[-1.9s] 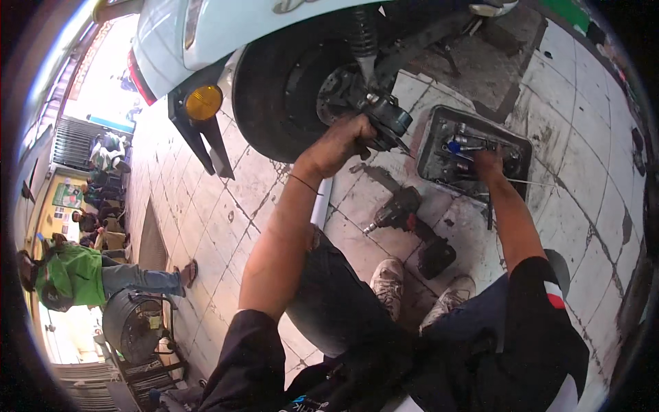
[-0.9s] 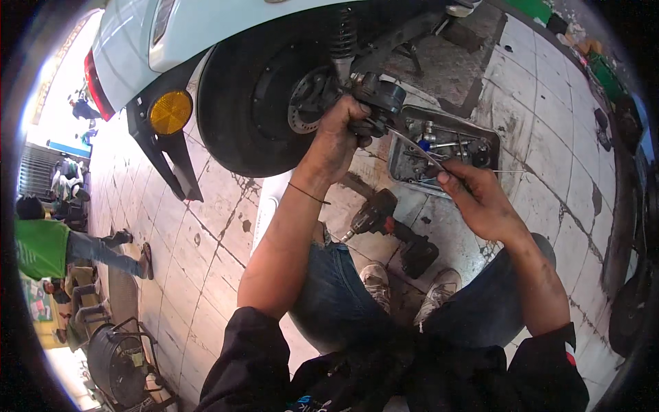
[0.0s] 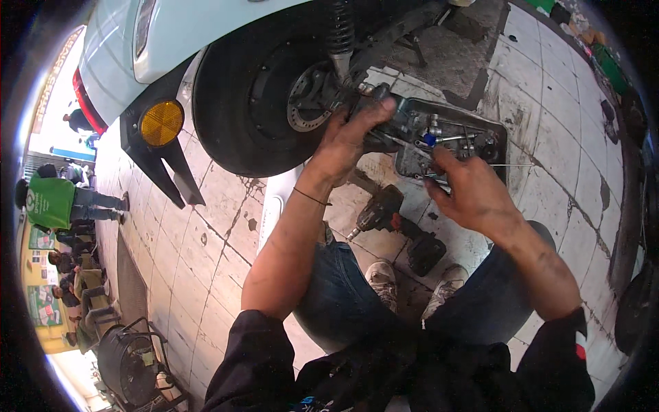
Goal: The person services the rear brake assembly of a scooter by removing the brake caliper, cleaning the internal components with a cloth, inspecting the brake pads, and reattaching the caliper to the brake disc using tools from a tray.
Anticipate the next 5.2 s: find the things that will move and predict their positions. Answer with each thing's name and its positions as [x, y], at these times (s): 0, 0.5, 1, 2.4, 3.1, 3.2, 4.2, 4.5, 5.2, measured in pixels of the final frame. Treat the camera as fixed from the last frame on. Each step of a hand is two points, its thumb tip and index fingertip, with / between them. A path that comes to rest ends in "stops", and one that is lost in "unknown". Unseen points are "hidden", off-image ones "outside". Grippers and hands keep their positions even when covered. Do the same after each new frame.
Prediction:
black brake caliper: [377, 111] [384, 114] [378, 116] [324, 140] hidden hidden [319, 74] [316, 83] [305, 87]
flat screwdriver: [414, 147] [413, 148] [400, 151] hidden hidden hidden hidden hidden hidden
left hand: [384, 98]/[389, 101] [378, 101]/[385, 94] [364, 100]/[376, 99] [330, 164]/[315, 124] [335, 116]/[327, 97] [331, 108]/[325, 88] [333, 78]/[319, 56] [319, 87]/[297, 65] [301, 103]/[284, 66]
right hand: [439, 178]/[439, 165] [428, 169]/[437, 168] [410, 162]/[421, 184] [313, 119]/[313, 126] [325, 68]/[342, 48] [338, 65]/[352, 42] [431, 138]/[439, 125] [430, 170]/[431, 166] [379, 149]/[384, 141]

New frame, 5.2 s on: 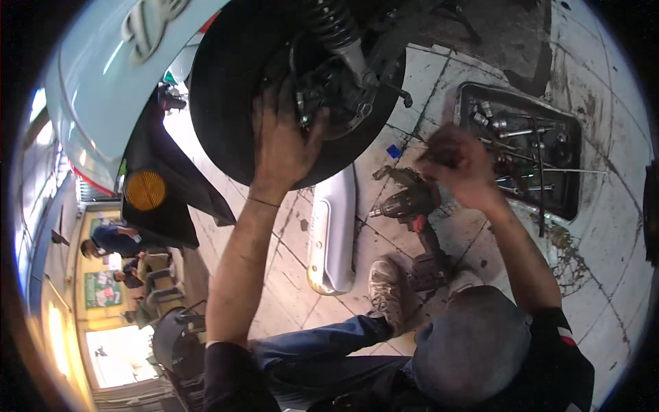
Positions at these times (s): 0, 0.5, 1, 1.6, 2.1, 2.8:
black brake caliper: [319, 93] [306, 89] [307, 95] [308, 89] [305, 87] [326, 83]
metal caliper bolt: [424, 161] [376, 111] hidden hidden hidden hidden
left hand: [320, 111]/[288, 74] [315, 91]/[296, 73] [299, 89]/[286, 78] [302, 79]/[293, 71] [305, 83]/[297, 75] [338, 79]/[322, 72]
right hand: [421, 158]/[428, 146] [383, 125]/[385, 110] [350, 97]/[353, 82] [344, 88]/[351, 70] [345, 94]/[342, 80] [376, 79]/[368, 58]

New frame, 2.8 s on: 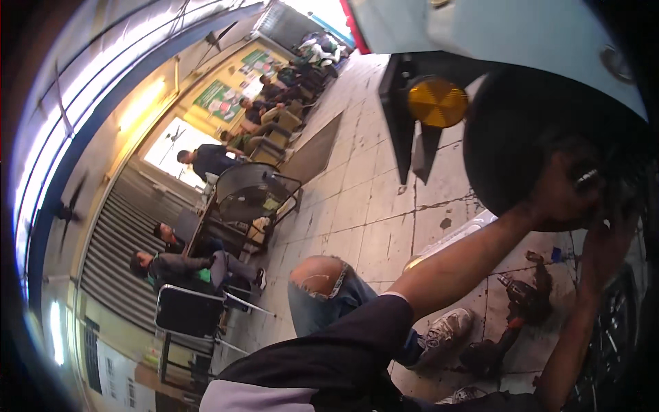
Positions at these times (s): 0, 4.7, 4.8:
left hand: [598, 184]/[593, 163] [593, 166]/[588, 147] [595, 168]/[590, 148]
right hand: [605, 204]/[615, 183] [597, 192]/[606, 176] [598, 194]/[607, 178]

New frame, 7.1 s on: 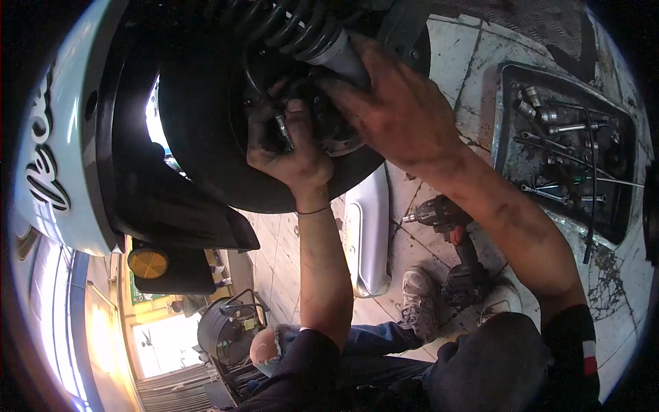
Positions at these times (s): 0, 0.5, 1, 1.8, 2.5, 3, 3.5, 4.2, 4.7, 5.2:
black brake caliper: [304, 108] [300, 107] [300, 107] [315, 102] stops
metal caliper bolt: hidden hidden hidden hidden [504, 176] [531, 212] [517, 230] [515, 212] [501, 218] [349, 147]
left hand: [291, 99]/[285, 87] [278, 94]/[274, 85] [281, 92]/[275, 83] [511, 173]/[485, 140] [505, 173]/[499, 161] [531, 205]/[536, 201] [517, 224]/[517, 223] [514, 222]/[514, 212] [497, 222]/[499, 194] [346, 144]/[264, 93]
right hand: [338, 96]/[328, 71] [329, 89]/[326, 74] [325, 94]/[321, 78] [527, 169]/[525, 164] [530, 166]/[535, 153] [535, 217]/[541, 205] [536, 167]/[537, 165] [522, 219]/[521, 211] [502, 221]/[499, 206] [365, 155]/[366, 137]

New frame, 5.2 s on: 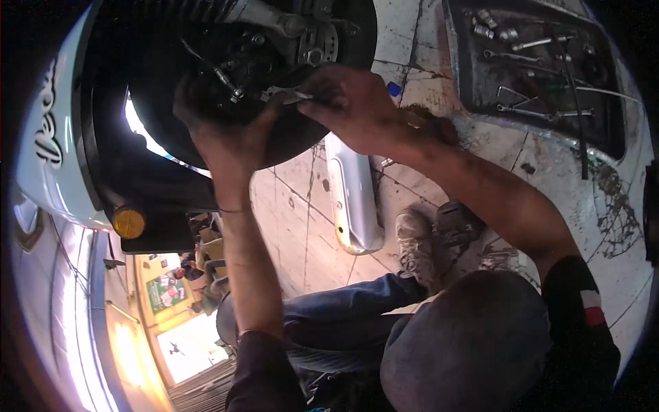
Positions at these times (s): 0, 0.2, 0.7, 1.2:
black brake caliper: [250, 64] [242, 69] [236, 72] [247, 67]
metal caliper bolt: [291, 97] [277, 97] [268, 96] [266, 96]
left hand: [281, 91]/[199, 66] [261, 96]/[216, 47] [243, 109]/[227, 67] [242, 100]/[233, 47]
right hand: [308, 100]/[307, 85] [278, 106]/[279, 93] [271, 101]/[272, 86] [267, 95]/[271, 85]

